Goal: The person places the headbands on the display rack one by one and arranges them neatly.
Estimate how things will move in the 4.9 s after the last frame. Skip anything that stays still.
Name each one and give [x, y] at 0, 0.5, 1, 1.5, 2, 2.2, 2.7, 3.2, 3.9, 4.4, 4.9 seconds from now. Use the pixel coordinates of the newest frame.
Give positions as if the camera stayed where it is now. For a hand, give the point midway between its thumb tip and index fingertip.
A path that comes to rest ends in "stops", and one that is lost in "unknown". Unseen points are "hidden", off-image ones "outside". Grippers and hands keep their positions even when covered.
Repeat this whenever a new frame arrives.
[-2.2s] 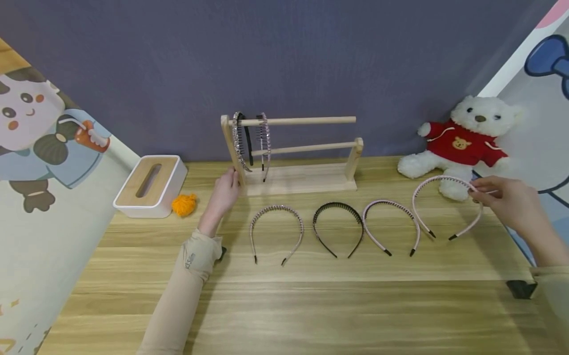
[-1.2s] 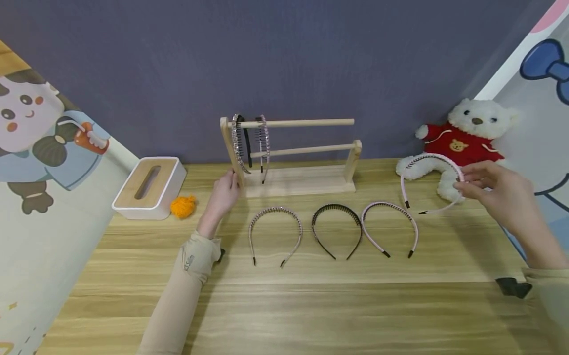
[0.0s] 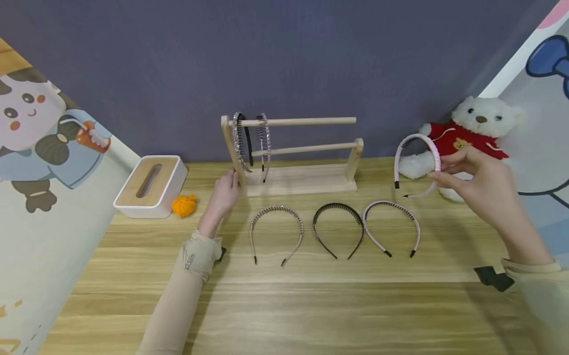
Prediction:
pale pink headband: [419, 137] [414, 124] [405, 111] [390, 101] [372, 97] [364, 95] [349, 92] [327, 93] [301, 99] [289, 103] [280, 111]
right hand: [444, 172] [434, 163] [421, 151] [403, 142] [386, 137] [380, 135] [362, 131] [339, 130] [312, 134] [300, 139] [288, 144]

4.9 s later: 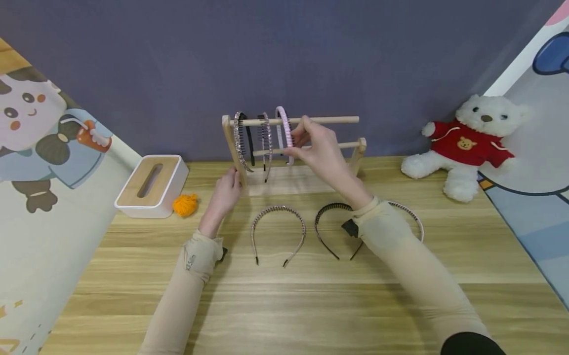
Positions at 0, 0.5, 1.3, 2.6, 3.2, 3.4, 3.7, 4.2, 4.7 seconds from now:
right hand: [290, 144] [288, 145] [300, 146] [382, 176] [410, 195] [412, 200] [415, 205] [415, 212] [415, 216]

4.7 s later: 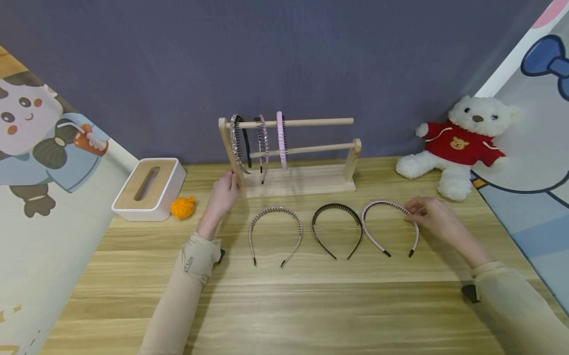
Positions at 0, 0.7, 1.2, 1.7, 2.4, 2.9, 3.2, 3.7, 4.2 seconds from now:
pink headband with black teeth: [388, 202] [388, 202] [389, 199] [391, 186] [390, 170] [389, 160] [389, 150] [389, 130] [384, 118]
right hand: [410, 215] [411, 215] [413, 213] [418, 201] [423, 190] [422, 183] [423, 178] [419, 169] [410, 159]

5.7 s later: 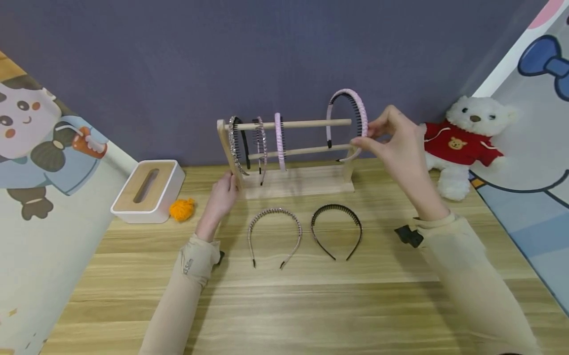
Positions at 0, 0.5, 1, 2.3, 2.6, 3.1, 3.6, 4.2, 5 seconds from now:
pink headband with black teeth: [348, 92] [330, 90] [312, 96] [301, 114] stops
right hand: [367, 134] [346, 133] [328, 137] [310, 149] [311, 150] [320, 151] [336, 164] [349, 199] [353, 212]

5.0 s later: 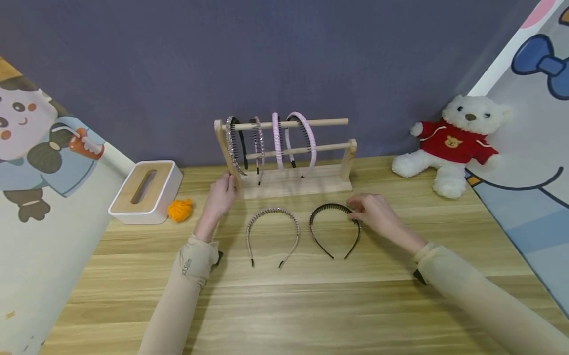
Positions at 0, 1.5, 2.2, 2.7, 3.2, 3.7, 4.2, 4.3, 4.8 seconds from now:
black headband with purple rhinestones: [333, 205] [336, 198] [342, 186] [346, 177] [352, 165] [356, 153] [362, 134] [364, 129] [369, 115]
right hand: [350, 211] [355, 206] [362, 195] [369, 187] [377, 176] [382, 168] [389, 156] [390, 153] [389, 142]

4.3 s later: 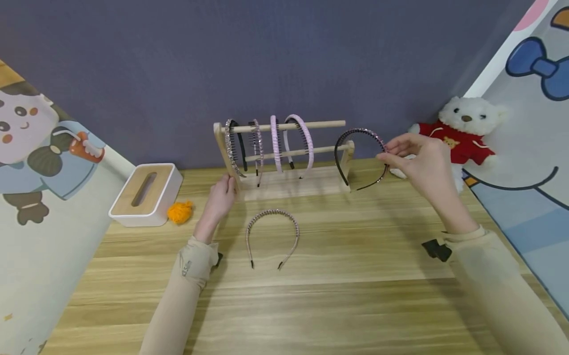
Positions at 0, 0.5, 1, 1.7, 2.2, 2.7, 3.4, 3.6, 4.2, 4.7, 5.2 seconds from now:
black headband with purple rhinestones: [360, 130] [364, 116] [360, 105] [346, 95] [332, 95] [321, 102] [314, 116] stops
right hand: [387, 153] [386, 143] [380, 135] [362, 125] [347, 126] [335, 133] [327, 142] [327, 143] [329, 147] [317, 185] [298, 214]

